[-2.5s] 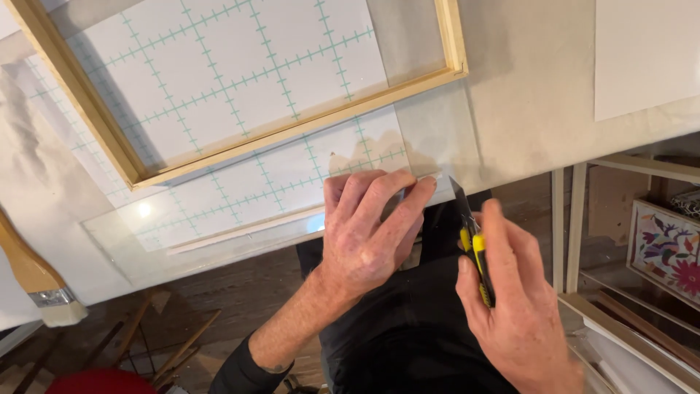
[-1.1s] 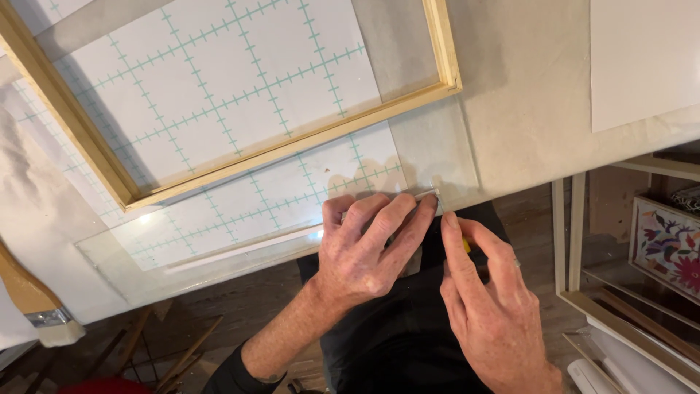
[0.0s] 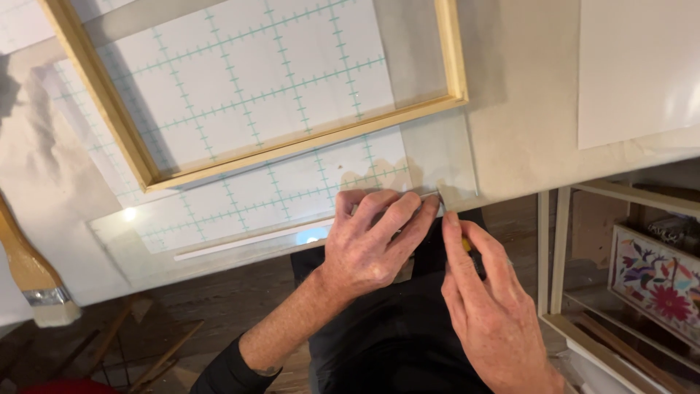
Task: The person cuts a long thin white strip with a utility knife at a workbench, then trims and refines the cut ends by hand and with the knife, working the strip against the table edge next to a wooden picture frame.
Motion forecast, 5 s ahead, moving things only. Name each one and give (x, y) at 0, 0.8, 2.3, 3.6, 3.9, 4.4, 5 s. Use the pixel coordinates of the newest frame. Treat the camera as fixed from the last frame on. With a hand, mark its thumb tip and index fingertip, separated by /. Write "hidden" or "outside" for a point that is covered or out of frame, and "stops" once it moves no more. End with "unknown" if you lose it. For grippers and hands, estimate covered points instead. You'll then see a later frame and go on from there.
yellow and black utility knife: (465, 245) (466, 245) (462, 254) (560, 357) (571, 387) (541, 232) (428, 297)
thin white strip: (307, 225) (306, 228) (312, 228) (366, 393) outside outside outside
left hand: (420, 227)/(430, 199) (418, 229)/(429, 199) (421, 224)/(433, 198) (461, 355)/(459, 361) (470, 389)/(468, 393) (391, 365)/(384, 364) (292, 392)/(287, 389)
right hand: (448, 275)/(449, 221) (448, 271)/(449, 220) (455, 267)/(460, 216) (490, 321)/(543, 318) (498, 351)/(553, 351) (500, 230)/(531, 210) (403, 295)/(413, 275)

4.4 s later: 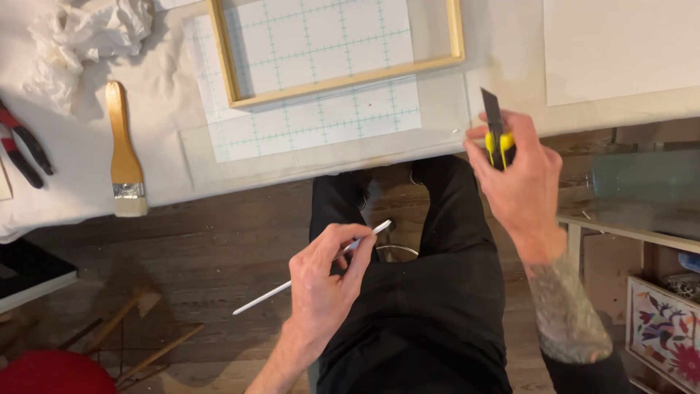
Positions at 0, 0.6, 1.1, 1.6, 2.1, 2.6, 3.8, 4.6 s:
yellow and black utility knife: (498, 140) (411, 222) (279, 245) (341, 288) (363, 280) (350, 294) (375, 346) (340, 353)
thin white strip: (312, 268) (239, 338) outside (206, 289) (227, 297) (237, 294) (288, 313) (278, 308)
left hand: (371, 239)/(365, 232) (282, 297)/(278, 294) (228, 344)/(225, 341) (122, 292)/(115, 271) (138, 302)/(135, 290) (240, 325)/(212, 315) (319, 334)/(314, 327) (318, 344)/(313, 337)
right hand: (468, 142)/(489, 121) (390, 221)/(401, 203) (266, 255)/(267, 242) (315, 312)/(318, 290) (331, 279)/(341, 267) (314, 289)/(328, 281) (354, 329)/(346, 321) (343, 343)/(321, 332)

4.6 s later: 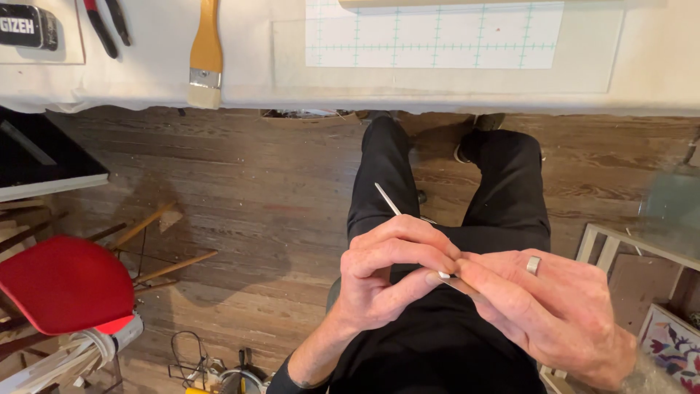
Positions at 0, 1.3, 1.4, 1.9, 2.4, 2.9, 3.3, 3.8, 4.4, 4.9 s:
yellow and black utility knife: (472, 289) (477, 293) (476, 294) (481, 280) (481, 279) (482, 281) (477, 282) (483, 289) (489, 290) (484, 272)
thin white strip: (407, 224) (407, 220) (407, 222) (381, 224) (378, 220) (412, 230) (425, 233) (416, 228) (415, 227) (366, 237)
left hand: (446, 274)/(446, 264) (456, 277)/(455, 265) (455, 277)/(456, 264) (456, 271)/(459, 256) (455, 270)/(457, 255) (462, 269)/(463, 258) (462, 271)/(461, 261) (465, 276)/(465, 261) (472, 281)/(473, 266) (465, 272)/(469, 254)
right hand: (467, 281)/(464, 259) (482, 285)/(480, 263) (484, 285)/(481, 263) (496, 285)/(487, 255) (501, 283)/(490, 255) (494, 279)/(487, 256) (495, 281)/(488, 254) (495, 282)/(494, 256) (494, 288)/(495, 262) (488, 281)/(489, 255)

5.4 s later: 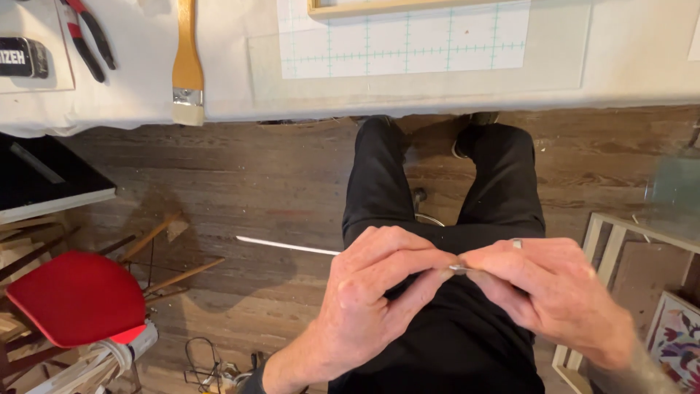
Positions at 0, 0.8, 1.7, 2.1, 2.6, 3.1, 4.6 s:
yellow and black utility knife: (468, 271) (503, 271) (572, 161) (551, 127) (554, 117) (553, 119) (548, 120)
thin white strip: (345, 254) (392, 244) (432, 62) (428, 58) (435, 55) (431, 54) (417, 67)
left hand: (448, 277)/(448, 262) (463, 253)/(466, 242) (522, 85)/(549, 52) (516, 85)/(541, 49) (521, 86)/(544, 54) (521, 88)/(542, 58) (513, 96)/(535, 65)
right hand: (471, 284)/(470, 265) (470, 265)/(471, 249) (548, 177)/(595, 122) (535, 147)/(561, 98) (531, 141)/(547, 88) (528, 144)/(545, 90) (525, 150)/(542, 93)

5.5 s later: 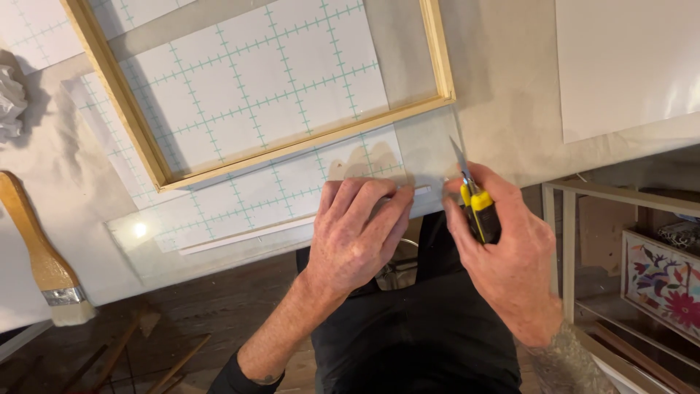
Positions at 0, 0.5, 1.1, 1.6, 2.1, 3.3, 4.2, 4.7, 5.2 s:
yellow and black utility knife: (476, 201) (496, 197) (493, 192) (493, 186) (487, 190) (516, 201) (397, 327) (294, 367) (378, 328)
thin white strip: (307, 220) (307, 221) (309, 213) (306, 208) (302, 208) (311, 194) stops
left hand: (405, 207)/(408, 190) (406, 203)/(409, 190) (403, 208)/(409, 192) (405, 209)/(405, 199) (397, 216)/(403, 200) (410, 246)/(412, 237) (364, 308)/(363, 303) (296, 308)/(298, 308) (263, 286)/(264, 275)
right hand: (446, 201)/(474, 164) (461, 195)/(490, 163) (461, 195)/(489, 159) (461, 193)/(492, 154) (459, 195)/(484, 160) (479, 211)/(511, 181) (371, 337)/(389, 313) (288, 375)/(280, 356) (353, 328)/(364, 306)

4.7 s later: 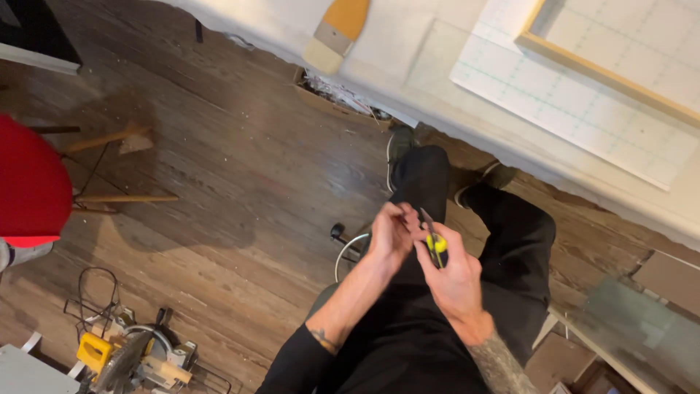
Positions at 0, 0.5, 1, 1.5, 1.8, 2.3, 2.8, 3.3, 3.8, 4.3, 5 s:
yellow and black utility knife: (435, 242) (590, 269) outside outside outside outside outside outside outside outside outside
thin white strip: (556, 134) (556, 134) (631, 112) outside outside outside outside outside outside outside outside
left hand: (401, 209)/(405, 210) (410, 166)/(413, 159) (677, 105)/outside outside outside outside outside outside outside outside outside
right hand: (417, 244)/(434, 223) (553, 252)/(587, 242) outside outside outside outside outside outside outside outside outside

